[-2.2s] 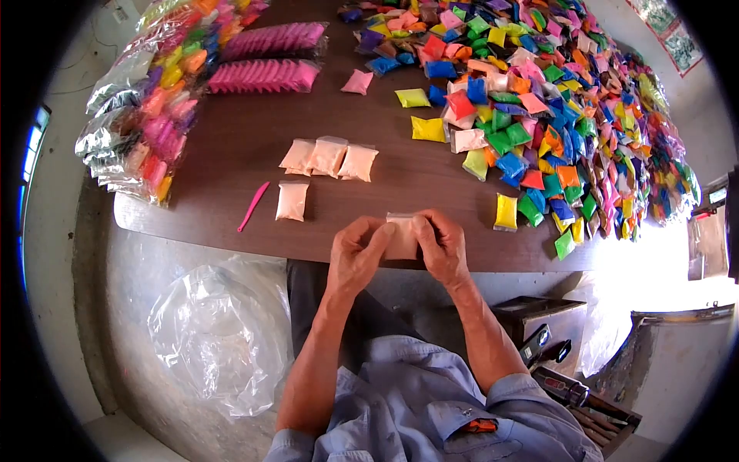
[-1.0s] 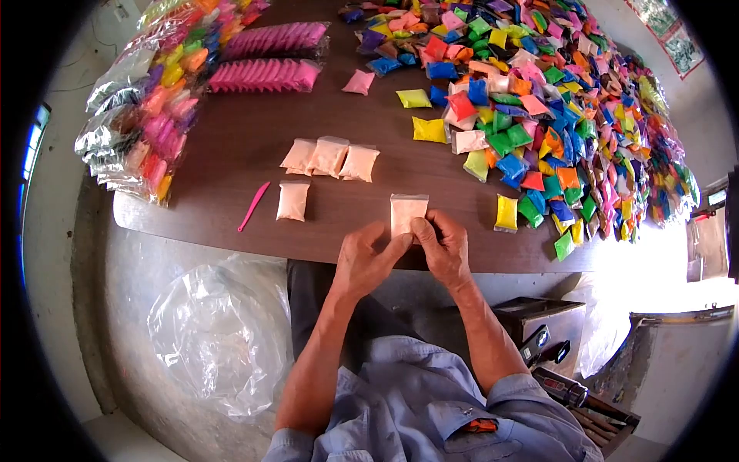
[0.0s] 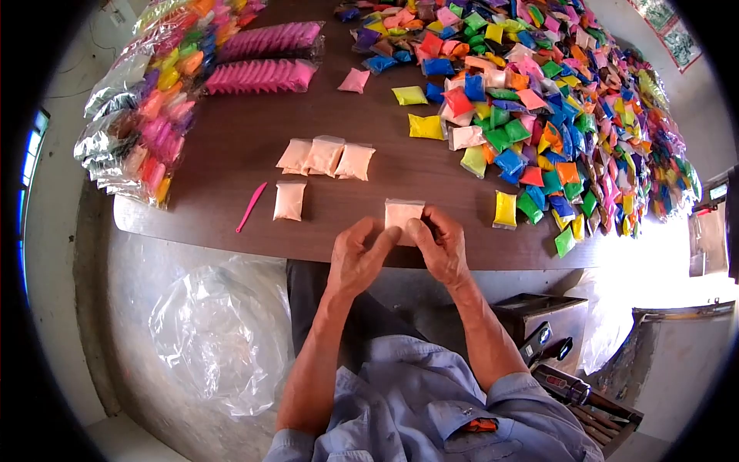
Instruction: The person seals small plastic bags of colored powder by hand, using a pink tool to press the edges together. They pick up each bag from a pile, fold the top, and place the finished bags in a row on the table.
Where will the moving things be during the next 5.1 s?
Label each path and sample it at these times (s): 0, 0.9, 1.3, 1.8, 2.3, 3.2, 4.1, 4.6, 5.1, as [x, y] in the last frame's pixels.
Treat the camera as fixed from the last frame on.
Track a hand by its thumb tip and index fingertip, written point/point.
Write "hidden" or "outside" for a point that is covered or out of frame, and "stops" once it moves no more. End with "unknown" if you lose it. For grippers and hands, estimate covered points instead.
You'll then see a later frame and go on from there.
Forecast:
small bag of peach powder: [403, 219] [396, 240] [396, 239] [399, 244] [400, 236] [402, 226] [397, 228] [400, 238] [404, 242]
left hand: [394, 230]/[388, 233] [387, 229]/[390, 230] [384, 224]/[388, 230] [394, 227]/[394, 231] [382, 220]/[387, 222] [397, 225]/[392, 233] [390, 225]/[393, 219] [390, 228]/[392, 225] [388, 226]/[391, 229]

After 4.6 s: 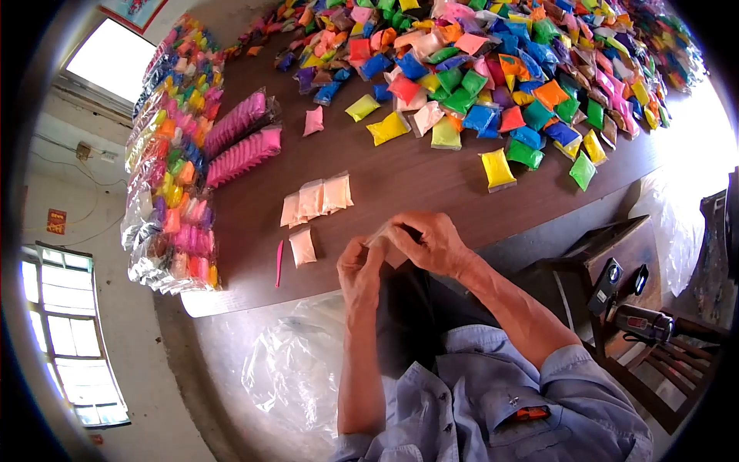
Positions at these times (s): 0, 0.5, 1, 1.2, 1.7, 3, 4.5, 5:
small bag of peach powder: [389, 246] [396, 248] [396, 240] [395, 239] [382, 229] [390, 232] [426, 218] [418, 233]
left hand: [379, 240]/[382, 237] [376, 239]/[383, 240] [390, 243]/[388, 257] [392, 244]/[391, 259] [391, 240]/[395, 239] [387, 240]/[390, 248] [321, 275]/[325, 270] [278, 268]/[274, 267]
right hand: [391, 234]/[394, 230] [396, 232]/[395, 227] [396, 225]/[396, 224] [397, 220]/[397, 220] [395, 224]/[398, 226] [396, 225]/[403, 226] [426, 206]/[433, 203] [415, 253]/[417, 241]

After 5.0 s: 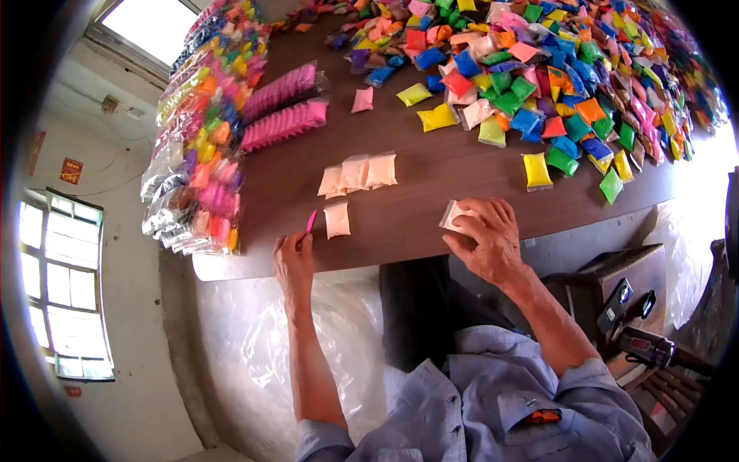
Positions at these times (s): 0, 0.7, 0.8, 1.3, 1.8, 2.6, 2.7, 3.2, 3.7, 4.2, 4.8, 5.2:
small bag of peach powder: [461, 218] [463, 220] [462, 221] [466, 224] [463, 226] [461, 226] [461, 226] [463, 227] [463, 233] [463, 232] [465, 230] [456, 228]
pink plastic knife tool: [307, 231] [295, 236] [328, 233] [459, 219] [456, 209] [445, 210] [444, 208] [451, 216] [475, 192] [457, 215] [462, 245] [451, 238]
left hand: [307, 238]/[303, 236] [293, 244]/[293, 242] [330, 241]/[329, 238] [454, 225]/[455, 221] [454, 218]/[453, 217] [441, 213]/[441, 213] [441, 214]/[441, 214] [442, 219]/[442, 218] [471, 195]/[469, 191] [449, 220]/[448, 218] [454, 248]/[455, 244] [443, 242]/[444, 239]
right hand: [454, 237]/[459, 225] [476, 239]/[478, 225] [473, 239]/[476, 227] [478, 242]/[473, 228] [477, 244]/[475, 230] [478, 244]/[476, 231] [477, 244]/[476, 231] [477, 245]/[478, 233] [474, 250]/[475, 235] [472, 252]/[475, 234] [479, 241]/[472, 214] [504, 185]/[508, 154]

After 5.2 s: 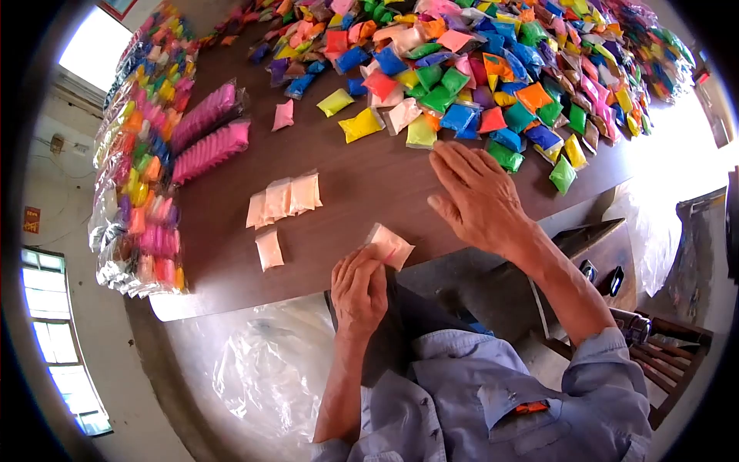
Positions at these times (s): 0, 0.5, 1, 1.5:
pink plastic knife tool: [383, 260] [370, 253] [357, 247] [359, 240]
left hand: [377, 264]/[376, 261] [370, 266]/[369, 261] [354, 251]/[354, 253] [353, 244]/[354, 247]
right hand: [435, 197]/[437, 161] [425, 254]/[420, 227] [406, 273]/[398, 259] [408, 268]/[400, 258]

